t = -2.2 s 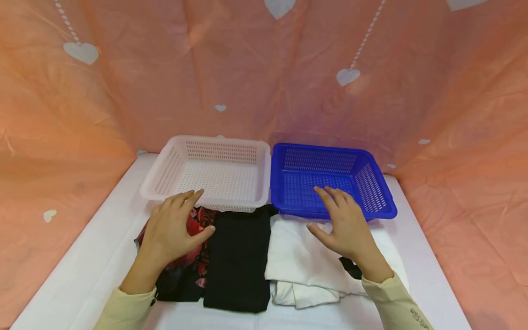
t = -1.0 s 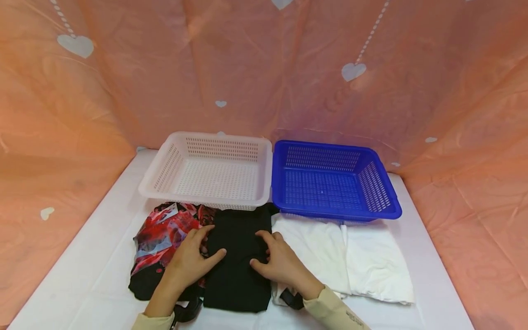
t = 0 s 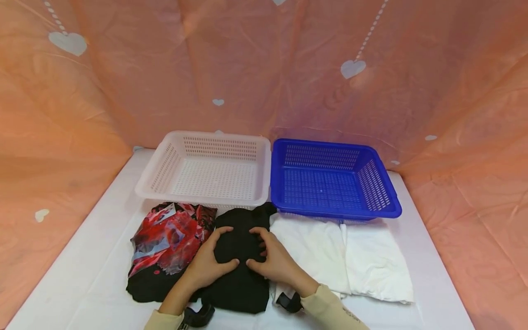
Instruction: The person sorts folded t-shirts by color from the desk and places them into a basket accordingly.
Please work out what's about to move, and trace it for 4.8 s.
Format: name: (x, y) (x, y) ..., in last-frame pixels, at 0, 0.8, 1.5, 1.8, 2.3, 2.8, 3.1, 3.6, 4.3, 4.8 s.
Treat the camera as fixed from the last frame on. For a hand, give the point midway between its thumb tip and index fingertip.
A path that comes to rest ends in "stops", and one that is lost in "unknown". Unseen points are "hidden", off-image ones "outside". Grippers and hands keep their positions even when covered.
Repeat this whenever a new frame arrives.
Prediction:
plain black folded t-shirt: (238, 258) (229, 243) (222, 163) (221, 153) (219, 166) (221, 177) stops
left hand: (233, 244) (215, 231) (204, 163) (203, 154) (202, 168) (206, 172) (207, 171) (203, 168) (178, 204) (148, 233)
right hand: (245, 246) (240, 238) (233, 164) (230, 153) (226, 167) (229, 174) (232, 171) (228, 171) (217, 198) (201, 233)

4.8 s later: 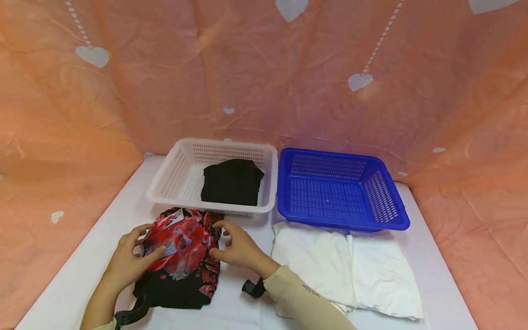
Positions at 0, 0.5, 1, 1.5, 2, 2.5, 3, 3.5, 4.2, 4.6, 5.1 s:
black t-shirt with red floral print: (180, 257) (178, 257) (179, 257) (181, 259) (179, 259) (174, 252) (183, 228) (200, 193) (216, 161) (222, 154) (225, 162)
left hand: (157, 237) (156, 243) (164, 242) (168, 243) (162, 244) (153, 241) (161, 220) (173, 188) (191, 159) (199, 150) (204, 157)
right hand: (208, 239) (201, 249) (195, 250) (193, 255) (186, 257) (182, 252) (193, 233) (211, 198) (228, 168) (233, 161) (234, 166)

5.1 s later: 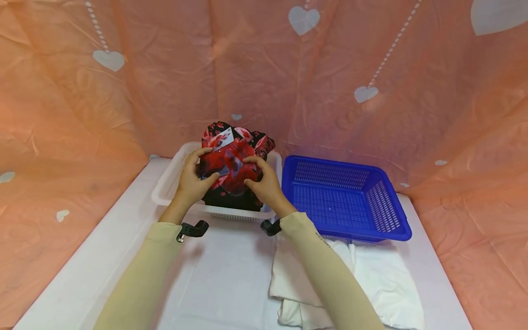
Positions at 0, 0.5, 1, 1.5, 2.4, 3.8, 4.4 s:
black t-shirt with red floral print: (234, 166) (234, 175) (234, 179) stops
left hand: (212, 161) (215, 171) (213, 172) (211, 176) (211, 177) (255, 204) (273, 246)
right hand: (240, 171) (239, 179) (241, 177) (245, 180) (243, 182) (293, 210) (337, 256)

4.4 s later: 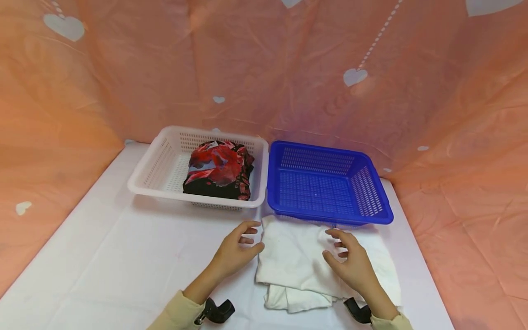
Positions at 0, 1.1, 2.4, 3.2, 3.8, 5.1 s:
off-white folded t-shirt: (297, 263) (301, 263) (296, 268) (312, 246) (328, 197) (342, 164)
left hand: (259, 235) (275, 251) (272, 260) (283, 246) (299, 200) (314, 166)
right hand: (322, 243) (316, 257) (308, 266) (331, 246) (348, 202) (357, 168)

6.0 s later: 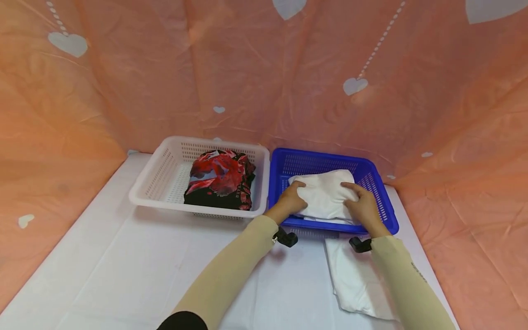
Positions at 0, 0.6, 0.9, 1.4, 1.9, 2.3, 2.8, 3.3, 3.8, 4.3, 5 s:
white folded t-shirt: (360, 279) (360, 279) (360, 279) (360, 279) (360, 279) (360, 279) (360, 279) (362, 281) (359, 281) (353, 280) (356, 266)
left hand: (302, 195) (296, 196) (296, 196) (302, 185) (330, 204) (343, 252) (339, 264) (342, 266) (344, 268) (343, 264) (342, 247)
right hand: (342, 193) (337, 193) (336, 197) (341, 186) (353, 198) (372, 238) (379, 263) (374, 268) (368, 267) (364, 263) (375, 253)

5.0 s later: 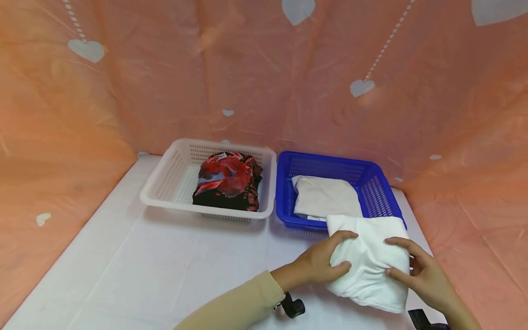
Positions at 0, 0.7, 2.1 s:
white folded t-shirt: (368, 261) (362, 193) (334, 194)
left hand: (350, 249) (332, 192) (308, 189)
right hand: (383, 255) (378, 196) (347, 192)

